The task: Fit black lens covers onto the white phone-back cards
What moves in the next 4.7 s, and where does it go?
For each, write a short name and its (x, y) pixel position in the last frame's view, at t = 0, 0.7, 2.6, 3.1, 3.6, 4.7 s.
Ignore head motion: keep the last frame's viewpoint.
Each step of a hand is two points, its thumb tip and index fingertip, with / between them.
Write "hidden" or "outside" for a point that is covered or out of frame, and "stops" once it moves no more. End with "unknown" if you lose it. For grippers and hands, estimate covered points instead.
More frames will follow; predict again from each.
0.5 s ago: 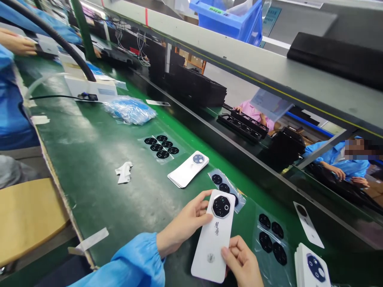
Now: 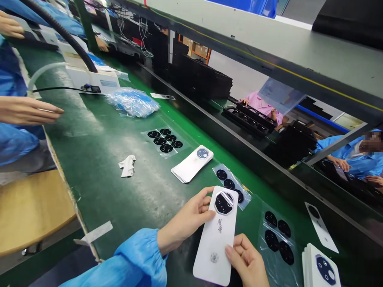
white phone-back card with black lens cover: (216, 236) (217, 234) (243, 157) (243, 157) (243, 157) hidden
right hand: (228, 246)/(227, 249) (227, 243)/(227, 248) (271, 196)/(267, 190) outside unknown

